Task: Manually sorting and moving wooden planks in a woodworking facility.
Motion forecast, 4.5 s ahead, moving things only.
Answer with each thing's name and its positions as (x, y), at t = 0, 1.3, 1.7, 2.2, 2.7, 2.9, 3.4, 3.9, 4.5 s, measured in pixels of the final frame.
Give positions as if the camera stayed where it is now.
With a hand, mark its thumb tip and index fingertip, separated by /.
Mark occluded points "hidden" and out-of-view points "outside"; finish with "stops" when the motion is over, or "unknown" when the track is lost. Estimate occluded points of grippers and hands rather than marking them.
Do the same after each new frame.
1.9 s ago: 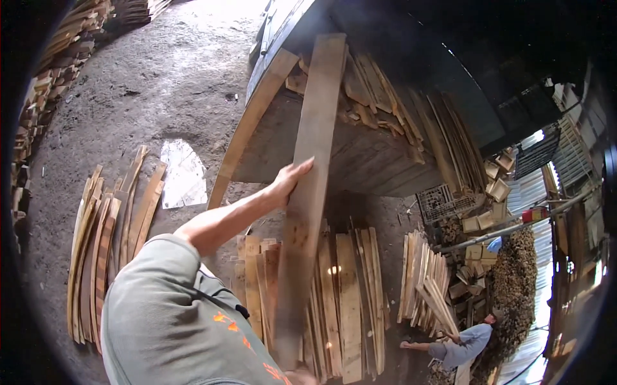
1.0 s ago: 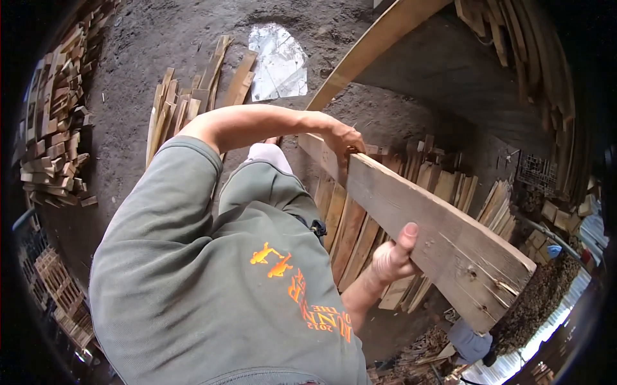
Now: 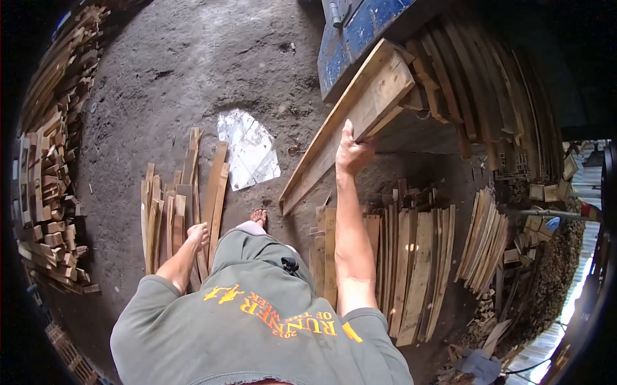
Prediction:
wide grey-brown wooden plank: (347, 135) (387, 262) (380, 296) (369, 260) (325, 229) (296, 220) (265, 216) (181, 221) (135, 320)
wide yellowish wooden plank: hidden hidden hidden (383, 313) (431, 342) (423, 304) (415, 267) stops
left hand: (206, 223)/(205, 226) (401, 273)/(413, 246) (400, 320)/(426, 300) (405, 315)/(422, 288) (371, 284)/(376, 263) (338, 283)/(342, 270) (307, 297)/(302, 278) (102, 290)/(78, 281) (131, 376)/(133, 376)
right hand: (350, 122)/(360, 128) (356, 253)/(366, 248) (350, 280)/(372, 276) (379, 318)/(385, 310) (443, 343)/(443, 343) (437, 286)/(446, 278) (356, 297)/(360, 291) (314, 310)/(317, 303) (266, 278)/(268, 270)

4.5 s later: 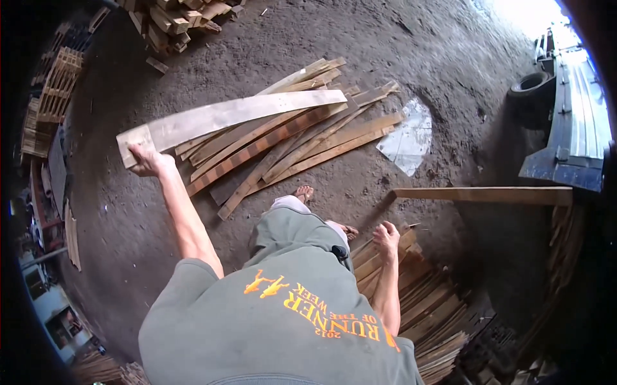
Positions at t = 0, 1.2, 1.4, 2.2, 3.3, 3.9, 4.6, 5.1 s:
wide grey-brown wooden plank: (231, 114) (333, 102) stops
thick pale weathered plank: hidden hidden hidden (575, 261) (575, 260) (517, 331) (476, 336) (488, 374)
narrow light wooden plank: hidden hidden hidden hidden hidden (556, 294) (526, 327) (490, 358)
left hand: (132, 142)/(129, 146) (435, 205)/(430, 199) (524, 201)/(523, 187) (596, 194)/(598, 174) (594, 199)/(600, 183) (559, 272)/(555, 267) (484, 348)/(478, 345) (453, 366)/(460, 355)
right hand: (380, 225)/(382, 221) (375, 300)/(374, 299) (437, 309)/(435, 310) (551, 275)/(565, 281) (560, 288)/(558, 293) outside (339, 351)/(338, 354) outside

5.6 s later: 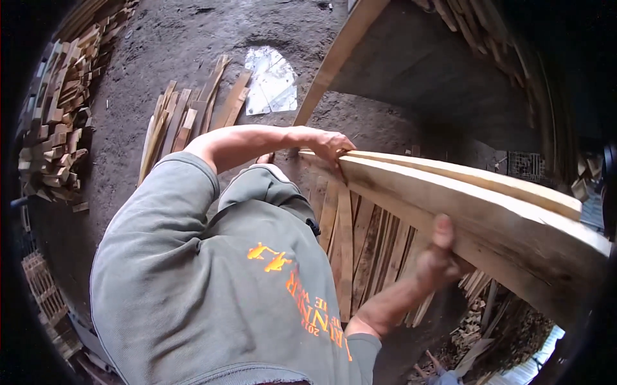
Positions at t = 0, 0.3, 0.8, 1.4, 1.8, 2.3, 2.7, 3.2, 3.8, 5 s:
thick pale weathered plank: (453, 217) (426, 132) (362, 31) (361, 29) (360, 47) (384, 85) (380, 100) (386, 83) (329, 82) (91, 185)
narrow light wooden plank: (463, 175) (430, 124) hidden hidden hidden hidden (363, 129) (412, 258) (378, 228) (378, 228)
left hand: (339, 178)/(352, 160) (324, 127)/(337, 107) (200, 140)/(197, 145) (273, 74)/(272, 67) (352, 6)/outside (391, 114)/(416, 39) (378, 144)/(411, 71) (403, 130)/(430, 72) (370, 103)/(378, 38) (43, 236)/(47, 227)
right hand: (449, 221)/(499, 218) (386, 99)/(411, 100) (360, 26)/(381, 31) (359, 28)/(383, 31) (332, 69)/(354, 67) (330, 107)/(360, 98) (381, 133)/(387, 130) (460, 354)/(458, 346) (337, 257)/(325, 247) (308, 180)/(307, 186)

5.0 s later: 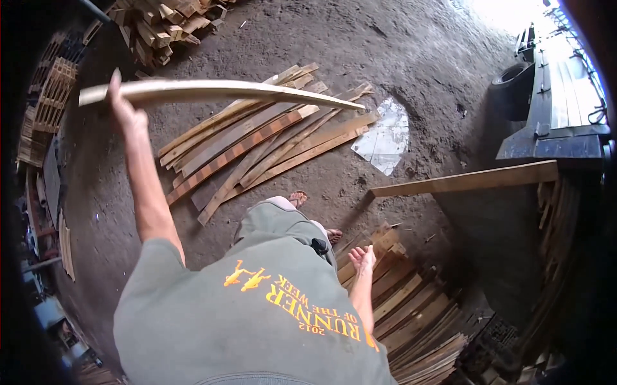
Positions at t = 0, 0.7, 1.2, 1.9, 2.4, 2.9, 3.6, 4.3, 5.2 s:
thick pale weathered plank: (212, 91) (253, 105) stops
pair of planks, one cracked: hidden hidden hidden hidden (575, 218) (578, 208) (577, 251) (487, 351) (501, 325)
left hand: (115, 78)/(125, 73) (244, 137)/(236, 145) (362, 184)/(354, 180) (515, 188)/(519, 171) (583, 172)/(589, 150) (578, 180)/(585, 161) (584, 184)/(590, 166) (529, 302)/(519, 317) (462, 319)/(468, 306)
right hand: (372, 245)/(364, 247) (342, 266)/(339, 268) (343, 288)/(338, 286) (467, 309)/(467, 307) (562, 265)/(563, 265) (564, 238)/(565, 235) (558, 298)/(557, 299) outside (505, 378)/(511, 372)

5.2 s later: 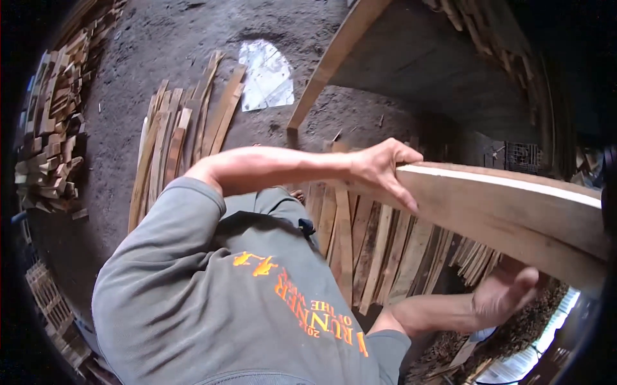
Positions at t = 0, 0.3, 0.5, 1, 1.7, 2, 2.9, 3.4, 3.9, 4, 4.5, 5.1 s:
pair of planks, one cracked: (463, 207) (420, 140) (407, 123) (368, 56) (363, 34) (356, 35) (271, 80) (143, 172) (143, 172) (143, 172) hidden hidden
left hand: (413, 212)/(416, 187) (362, 148)/(376, 139) (344, 132)/(361, 123) (207, 110)/(210, 114) (198, 132)/(198, 136) (213, 119)/(214, 124) (214, 148)/(230, 126) (141, 215)/(161, 215) (191, 203)/(194, 215) (184, 180)/(186, 192) outside unknown
right hand: (533, 281)/(547, 246) (464, 145)/(484, 151) (424, 102)/(456, 99) (366, 46)/(384, 46) (372, 15)/(394, 22) (358, 21)/(371, 21) (217, 86)/(239, 60) (170, 130)/(175, 125) (349, 167)/(350, 171) (332, 177)/(334, 178) (361, 161)/(361, 163) (513, 48)/(512, 52)

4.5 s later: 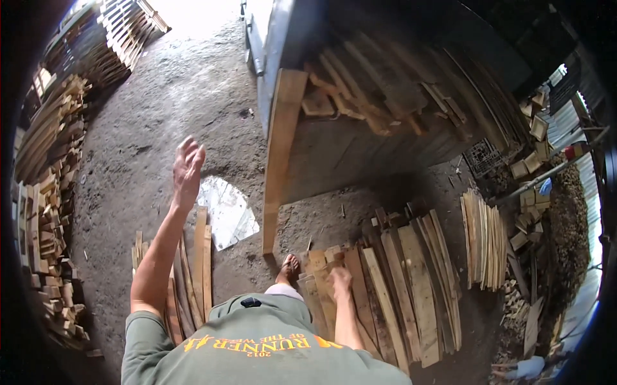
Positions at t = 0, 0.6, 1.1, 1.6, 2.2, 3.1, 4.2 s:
broad dusty grey plank: (390, 77) (385, 74) (409, 46) (410, 51) (400, 45) (389, 41) (377, 41)
left hand: (199, 150)/(190, 139) (308, 7)/(287, 2) (301, 7)/outside (304, 11)/(282, 6) (300, 12)/(275, 7) (313, 19)/(284, 4) (312, 23)/(286, 5)
right hand: (334, 268)/(335, 269) (418, 97)/(419, 97) (452, 60)/(450, 66) (450, 61)/(450, 69) (440, 70)/(442, 70) (431, 67)/(429, 68) (426, 100)/(422, 73)

